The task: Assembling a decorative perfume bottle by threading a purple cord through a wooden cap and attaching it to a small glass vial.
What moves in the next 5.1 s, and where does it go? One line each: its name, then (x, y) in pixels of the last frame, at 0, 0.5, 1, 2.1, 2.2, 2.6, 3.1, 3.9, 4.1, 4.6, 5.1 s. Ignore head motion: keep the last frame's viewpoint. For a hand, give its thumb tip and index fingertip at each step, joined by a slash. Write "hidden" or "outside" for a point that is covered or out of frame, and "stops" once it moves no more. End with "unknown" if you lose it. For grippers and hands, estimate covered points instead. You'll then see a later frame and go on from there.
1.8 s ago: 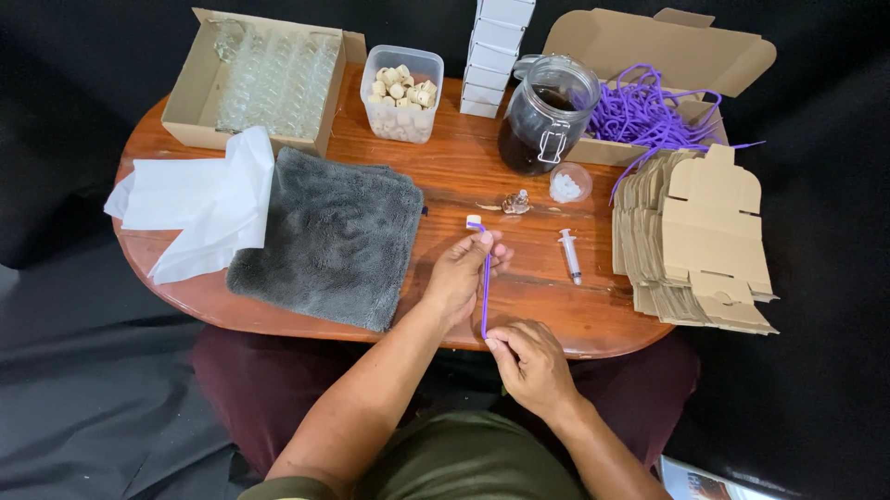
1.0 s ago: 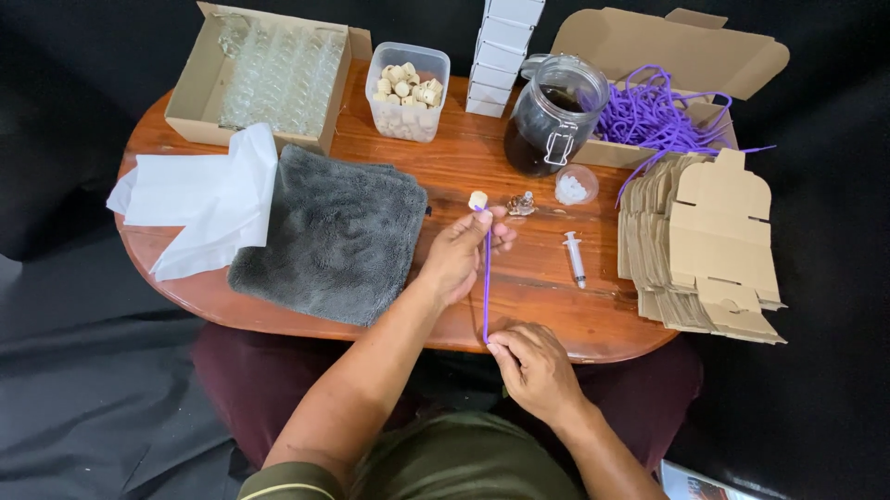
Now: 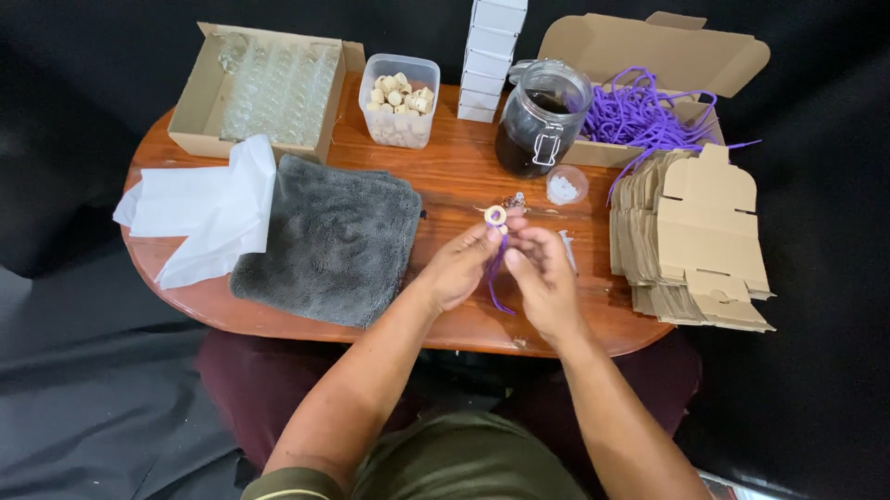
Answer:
wooden cap with purple cord: (496, 218) (499, 231) (502, 242) (511, 241) (515, 242) (549, 208) (538, 198) (515, 216) stops
small glass perfume vial: (516, 204) (516, 204) (516, 204) (516, 204) (516, 204) (516, 204) (512, 214) (500, 229) (498, 227) (498, 235) (501, 243)
left hand: (497, 226)/(518, 216) (499, 237)/(497, 206) (497, 240)/(502, 231) (506, 236)/(513, 242) (513, 239)/(517, 248) (514, 229)/(507, 184) (516, 226)/(512, 212) (498, 242)/(506, 229) (498, 239)/(505, 223) (498, 245)/(506, 227) (498, 241)/(509, 230)
right hand: (510, 252)/(519, 228) (516, 243)/(515, 231) (520, 248)/(515, 242) (511, 263)/(520, 229) (514, 256)/(521, 226) (546, 217)/(548, 197) (542, 204)/(531, 181) (521, 220)/(504, 197) (510, 218)/(505, 201) (509, 222)/(504, 207) (509, 222)/(503, 210)

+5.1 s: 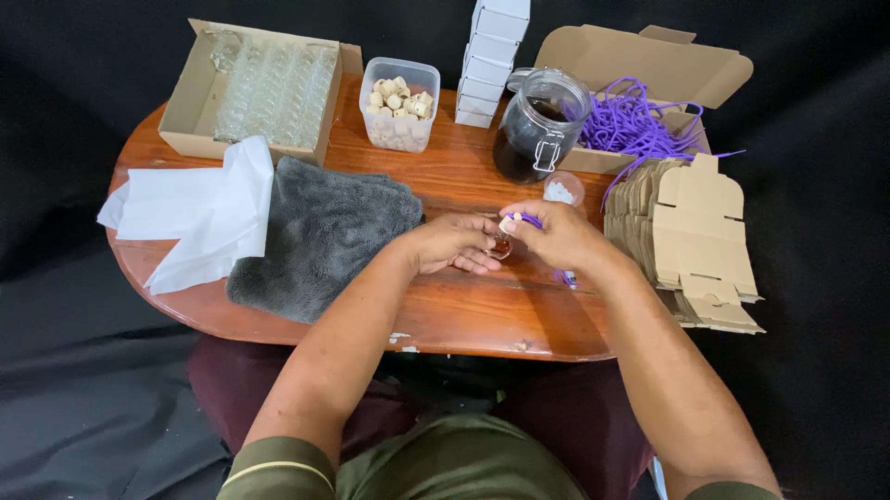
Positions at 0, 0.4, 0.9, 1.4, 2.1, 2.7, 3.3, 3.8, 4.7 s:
left hand: (497, 243)/(506, 232) (500, 260)/(507, 244) (504, 260)/(506, 235) (502, 262)/(495, 238) (499, 255)/(493, 238) (509, 268)/(505, 237) (503, 266)/(494, 244) (500, 246)/(506, 231) (504, 257)/(500, 243)
right hand: (509, 225)/(502, 212) (509, 234)/(499, 218) (505, 231)/(501, 216) (504, 229)/(505, 225) (503, 220)/(515, 235) (507, 226)/(515, 237) (501, 233)/(513, 244) (514, 227)/(506, 222) (510, 232)/(507, 208)

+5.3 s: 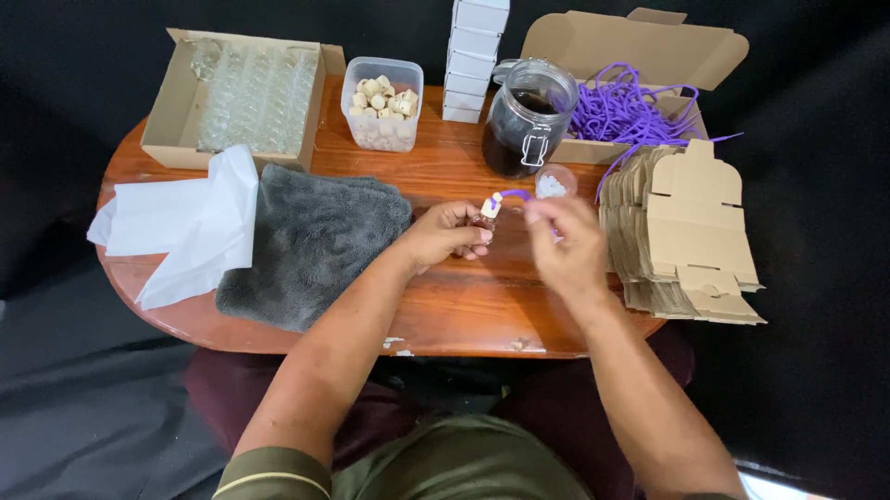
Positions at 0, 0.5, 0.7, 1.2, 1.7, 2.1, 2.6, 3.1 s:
wooden cap with purple cord: (491, 207) (499, 219) (501, 218) (504, 220) (498, 228) (490, 219) (490, 222) (478, 201)
small glass perfume vial: (484, 226) (485, 234) (486, 235) (494, 243) (488, 244) (480, 233) (476, 233) (466, 207)
left hand: (489, 237)/(489, 225) (498, 253)/(493, 238) (501, 251)/(496, 236) (487, 240)/(501, 225) (503, 264)/(497, 241) (497, 253)/(483, 227) (488, 245)/(483, 233) (483, 216)/(475, 204)
right hand: (530, 214)/(525, 205) (490, 221)/(486, 224) (492, 222)/(488, 220) (506, 219)/(493, 212) (498, 228)/(487, 223) (491, 229)/(489, 212) (484, 230)/(487, 217) (555, 276)/(553, 259)

